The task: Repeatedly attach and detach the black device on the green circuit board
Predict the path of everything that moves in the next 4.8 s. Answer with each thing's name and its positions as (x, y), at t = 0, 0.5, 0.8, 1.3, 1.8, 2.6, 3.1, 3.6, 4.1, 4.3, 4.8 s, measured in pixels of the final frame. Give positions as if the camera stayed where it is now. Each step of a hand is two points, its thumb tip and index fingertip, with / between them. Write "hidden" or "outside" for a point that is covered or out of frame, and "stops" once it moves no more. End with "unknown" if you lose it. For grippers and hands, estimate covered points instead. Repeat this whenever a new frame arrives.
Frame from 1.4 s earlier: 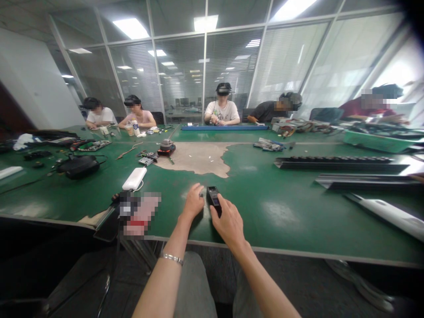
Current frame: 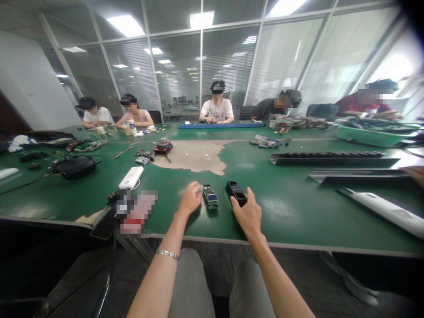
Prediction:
black plastic device casing: (237, 193) (236, 195) (237, 195) (235, 194) (213, 190) (210, 194) (211, 195) (211, 194) (218, 182) (232, 186) (240, 195)
right hand: (235, 198)/(250, 188) (234, 201)/(250, 189) (235, 201)/(251, 189) (235, 197)/(248, 188) (214, 192)/(226, 180) (210, 200)/(222, 184) (210, 204)/(222, 188) (209, 201)/(223, 188) (217, 189)/(233, 176) (231, 191)/(248, 180) (238, 201)/(259, 190)

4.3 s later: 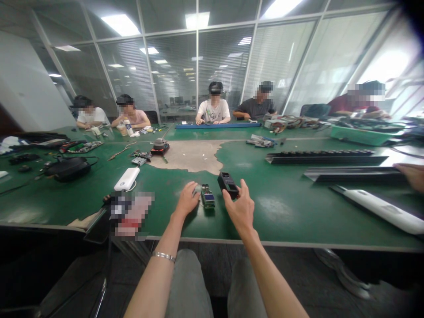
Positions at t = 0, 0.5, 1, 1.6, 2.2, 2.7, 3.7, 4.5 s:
black plastic device casing: (229, 185) (236, 195) (237, 195) (232, 195) (209, 189) (205, 195) (208, 193) (232, 193)
right hand: (227, 191)/(244, 179) (234, 200)/(255, 190) (234, 201)/(255, 190) (231, 198)/(247, 186) (208, 194)/(221, 180) (204, 202)/(217, 186) (203, 198)/(219, 188) (229, 198)/(243, 189)

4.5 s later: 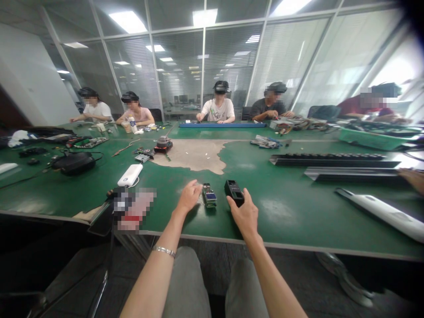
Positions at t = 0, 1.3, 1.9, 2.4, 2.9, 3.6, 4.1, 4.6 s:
black plastic device casing: (235, 193) (231, 190) (209, 189) (209, 194) (209, 193) (212, 186) (236, 191) (235, 194)
left hand: (201, 186)/(203, 190) (200, 186)/(202, 185) (198, 183)/(199, 180) (199, 184)/(201, 181) (203, 189)/(203, 185) (199, 185)/(200, 181) (199, 184)/(201, 182) (199, 184)/(202, 186)
right hand: (231, 197)/(246, 189) (229, 195)/(245, 186) (208, 195)/(222, 180) (207, 202)/(220, 186) (208, 200)/(221, 187) (211, 193)/(225, 181) (234, 196)/(249, 186) (231, 199)/(248, 188)

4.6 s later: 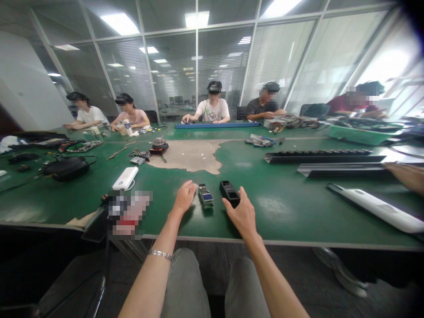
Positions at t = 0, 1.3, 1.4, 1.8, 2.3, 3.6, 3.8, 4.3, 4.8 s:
black plastic device casing: (230, 193) (212, 186) (209, 187) (204, 191) (204, 194) (211, 183) (224, 185) (229, 192) (228, 193)
right hand: (226, 199)/(243, 187) (211, 189)/(225, 178) (207, 189)/(221, 178) (203, 195)/(216, 181) (204, 202)/(216, 187) (209, 189)/(224, 176) (222, 191)/(237, 179) (228, 198)/(241, 186) (224, 199)/(240, 186)

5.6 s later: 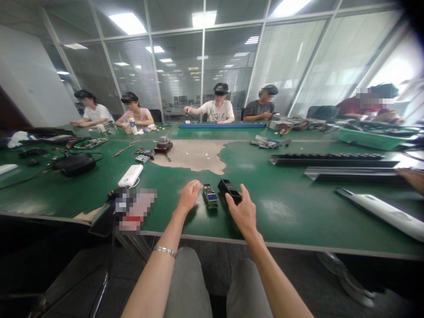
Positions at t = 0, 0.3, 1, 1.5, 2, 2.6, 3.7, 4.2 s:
black plastic device casing: (230, 192) (215, 186) (210, 194) (210, 193) (211, 192) (232, 191) (231, 193) (218, 187)
right hand: (229, 194)/(242, 184) (214, 190)/(227, 178) (209, 201)/(221, 186) (208, 201)/(221, 186) (209, 197)/(222, 183) (231, 194)/(243, 183) (230, 199)/(244, 187) (219, 192)/(232, 180)

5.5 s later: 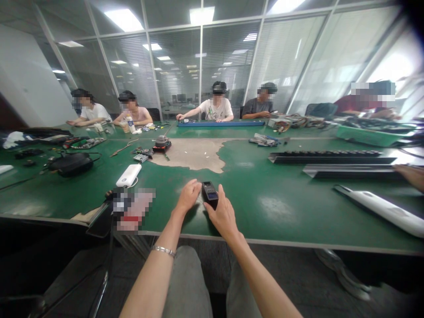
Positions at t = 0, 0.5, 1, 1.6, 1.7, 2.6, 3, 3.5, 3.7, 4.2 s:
black plastic device casing: (210, 193) (210, 191) (209, 191) (223, 182) (227, 188) (227, 192) (226, 191) (226, 191) (225, 191) (224, 184)
right hand: (208, 203)/(221, 185) (206, 198)/(221, 185) (206, 197)/(222, 184) (220, 187)/(235, 175) (224, 192)/(238, 180) (224, 197)/(240, 184) (224, 198)/(237, 186) (224, 198)/(237, 186) (224, 198)/(236, 187) (223, 188)/(237, 178)

